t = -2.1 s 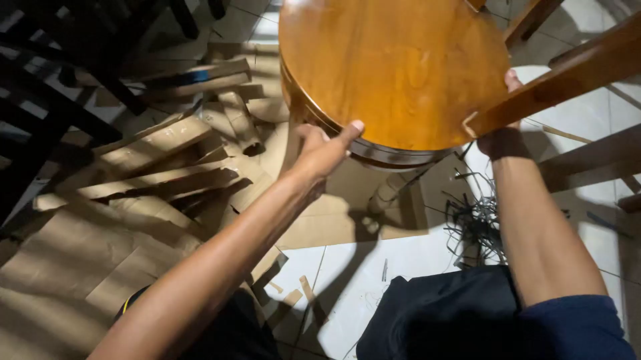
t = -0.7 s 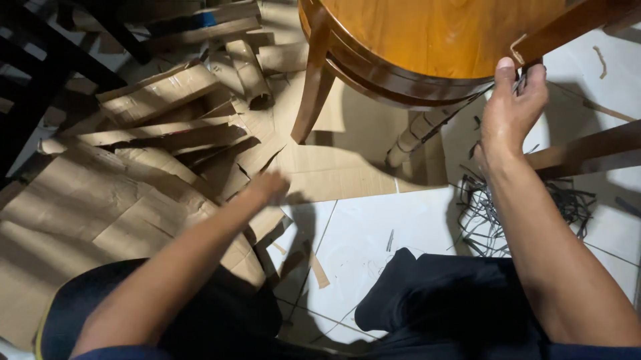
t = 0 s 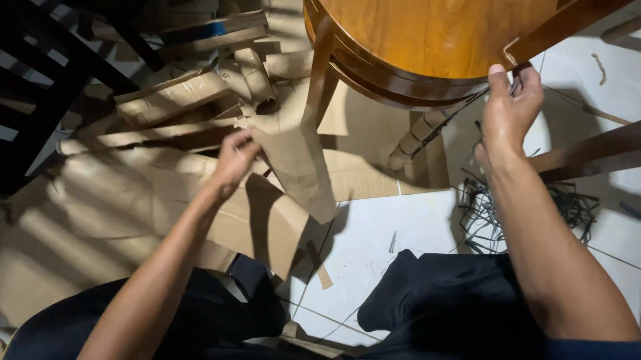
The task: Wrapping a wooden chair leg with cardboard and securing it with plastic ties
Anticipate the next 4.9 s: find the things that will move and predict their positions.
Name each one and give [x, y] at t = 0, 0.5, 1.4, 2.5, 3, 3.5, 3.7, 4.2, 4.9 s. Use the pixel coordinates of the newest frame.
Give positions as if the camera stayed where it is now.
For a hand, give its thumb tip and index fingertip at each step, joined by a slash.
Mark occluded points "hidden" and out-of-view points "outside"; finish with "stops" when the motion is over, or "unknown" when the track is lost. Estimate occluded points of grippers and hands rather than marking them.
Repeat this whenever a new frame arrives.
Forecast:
curved cardboard piece: [295, 168] [273, 154] [305, 187] [134, 111] stops
flat creased cardboard sheet: [225, 210] [225, 210] [233, 214] [189, 112] stops
long folded cardboard strip: [212, 36] [212, 36] [212, 36] [212, 36] [212, 36] [212, 36] [194, 24] outside [308, 96]
dark plastic tie: hidden hidden hidden [262, 152] outside outside outside outside [510, 66]
left hand: [258, 150]/[269, 143] [240, 130]/[250, 122] [184, 169]/[168, 158] [61, 136]/[17, 113] [247, 49]/[238, 38] [238, 63]/[234, 57] [239, 61]/[229, 45] [243, 33]/[245, 28] outside/[290, 29]
right hand: [497, 74]/[506, 59] [445, 110]/[468, 103] [334, 149]/[335, 147] [300, 164]/[286, 160] [456, 17]/[450, 10] [412, 84]/[391, 55] [393, 56]/[384, 43] [403, 63]/[394, 42] [527, 84]/[575, 71]

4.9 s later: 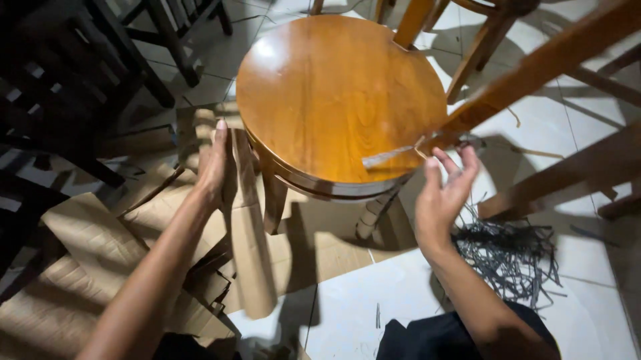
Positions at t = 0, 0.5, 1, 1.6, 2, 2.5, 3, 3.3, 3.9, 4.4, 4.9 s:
long folded cardboard strip: [247, 220] [250, 225] [242, 228] [228, 225] [241, 225] [240, 214] [254, 233] [258, 240] [272, 272] [289, 235] [280, 221]
dark plastic tie: [416, 150] [423, 167] [426, 160] [290, 150] [288, 152] [293, 167] [314, 187] [291, 246] [301, 226] [333, 218] hidden
left hand: [237, 112]/[239, 143] [209, 109]/[221, 125] [218, 122]/[233, 141] [199, 120]/[237, 131] [229, 121]/[257, 141] [257, 154]/[264, 167] [264, 183]/[271, 185] [269, 202]/[279, 201] [292, 232]/[292, 243] [268, 211]/[269, 209] [295, 224]/[270, 187]
right hand: [432, 162]/[463, 147] [412, 147]/[435, 152] [426, 132]/[445, 142] [323, 184]/[331, 151] [325, 195]/[325, 160] [333, 182]/[331, 160] [365, 189]/[362, 173] [319, 245]/[312, 244] [307, 280]/[300, 240] [334, 228]/[346, 238] [329, 211]/[334, 207]

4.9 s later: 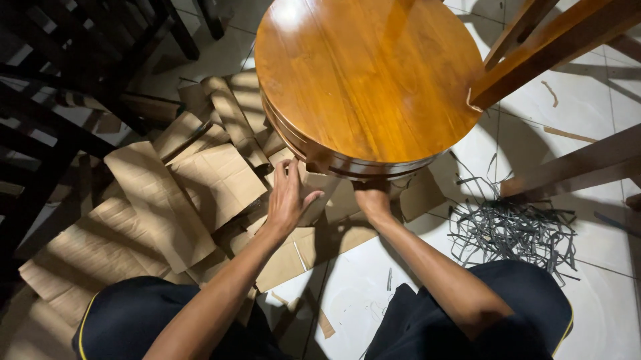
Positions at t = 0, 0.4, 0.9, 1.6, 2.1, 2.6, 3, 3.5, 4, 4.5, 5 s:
long folded cardboard strip: [319, 195] [317, 197] [315, 196] [313, 193] [304, 189] [310, 192] stops
left hand: [321, 195]/[298, 156] [323, 197]/[306, 168] [313, 193]/[308, 166] [314, 190]/[301, 165] [291, 174]/[281, 165] [301, 171]/[302, 165] [315, 193]/[308, 166] [320, 192]/[310, 161] [325, 183]/[316, 169] [322, 186]/[316, 167] [324, 208]/[313, 189]
right hand: [353, 183]/[358, 179] [336, 191]/[348, 208] [307, 197]/[328, 191] [313, 198]/[334, 196] [315, 187]/[334, 211] [340, 199]/[324, 192] [334, 191]/[320, 190] [313, 186]/[336, 206] [310, 188]/[327, 183] [303, 184]/[320, 188] [315, 182]/[309, 187]

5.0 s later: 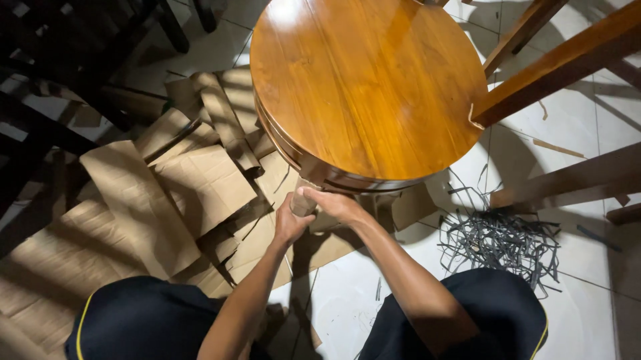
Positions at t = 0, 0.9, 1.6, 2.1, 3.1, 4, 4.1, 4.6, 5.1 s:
long folded cardboard strip: [303, 200] [309, 196] [312, 200] [309, 201] [306, 222] [311, 228] [313, 227] [308, 217] [308, 217]
dark plastic tie: hidden hidden hidden hidden hidden [296, 187] [304, 197] [307, 206] [302, 204]
left hand: [316, 216]/[304, 196] [319, 189]/[297, 169] [332, 193]/[310, 174] [320, 198]/[296, 169] [286, 194]/[289, 195] [298, 207]/[297, 206] [299, 214]/[296, 213] [302, 238]/[301, 238] [320, 242]/[317, 242]
right hand: [307, 192]/[301, 195] [306, 202]/[317, 196] [333, 198]/[335, 194] [299, 201]/[319, 195] [298, 197]/[320, 206] [318, 206]/[320, 207] [318, 207]/[318, 210] [319, 207]/[317, 199] [311, 217]/[301, 211]

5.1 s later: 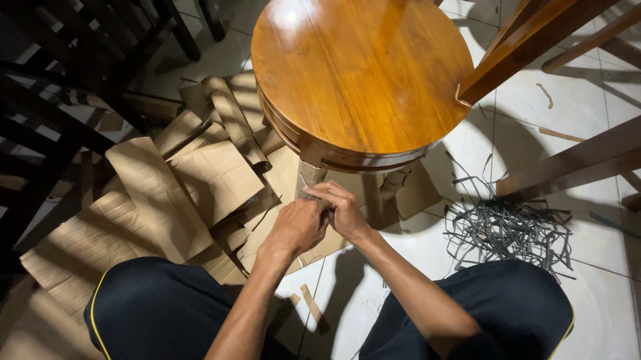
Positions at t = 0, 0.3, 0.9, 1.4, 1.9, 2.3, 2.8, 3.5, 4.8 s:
dark plastic tie: [306, 186] [317, 183] [317, 195] [317, 195] [313, 180] [315, 182] [317, 184] [314, 180] [322, 180]
left hand: [324, 220]/[321, 221] [316, 187]/[314, 191] [311, 185]/[308, 196] [311, 186]/[312, 191] [288, 180]/[290, 181] [285, 177]/[287, 178] [286, 169]/[285, 170] [288, 170]/[290, 172] [316, 184]/[314, 189]
right hand: [315, 199]/[306, 193] [320, 200]/[315, 205] [319, 192]/[316, 196] [315, 190]/[314, 193] [332, 183]/[337, 195] [351, 185]/[340, 186] [345, 200]/[339, 188] [322, 184]/[320, 184] [334, 182]/[336, 187]

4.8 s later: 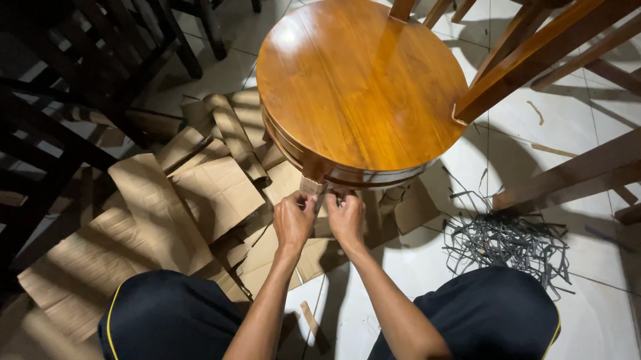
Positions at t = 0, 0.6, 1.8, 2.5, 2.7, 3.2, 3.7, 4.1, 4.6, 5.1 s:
left hand: [314, 200]/[312, 205] [314, 201]/[315, 202] [312, 203]/[311, 203] [313, 204]/[313, 202] [301, 197]/[303, 195] [299, 196]/[299, 191] [303, 212]/[294, 189] [314, 221]/[291, 201] [316, 234]/[287, 218] [319, 234]/[292, 220]
right hand: [332, 198]/[333, 202] [316, 211]/[314, 211] [320, 201]/[318, 202] [321, 197]/[320, 199] [328, 197]/[324, 206] [335, 204]/[341, 211] [329, 215]/[329, 205] [340, 228]/[341, 218] [415, 251]/[419, 245] [431, 241]/[434, 238]

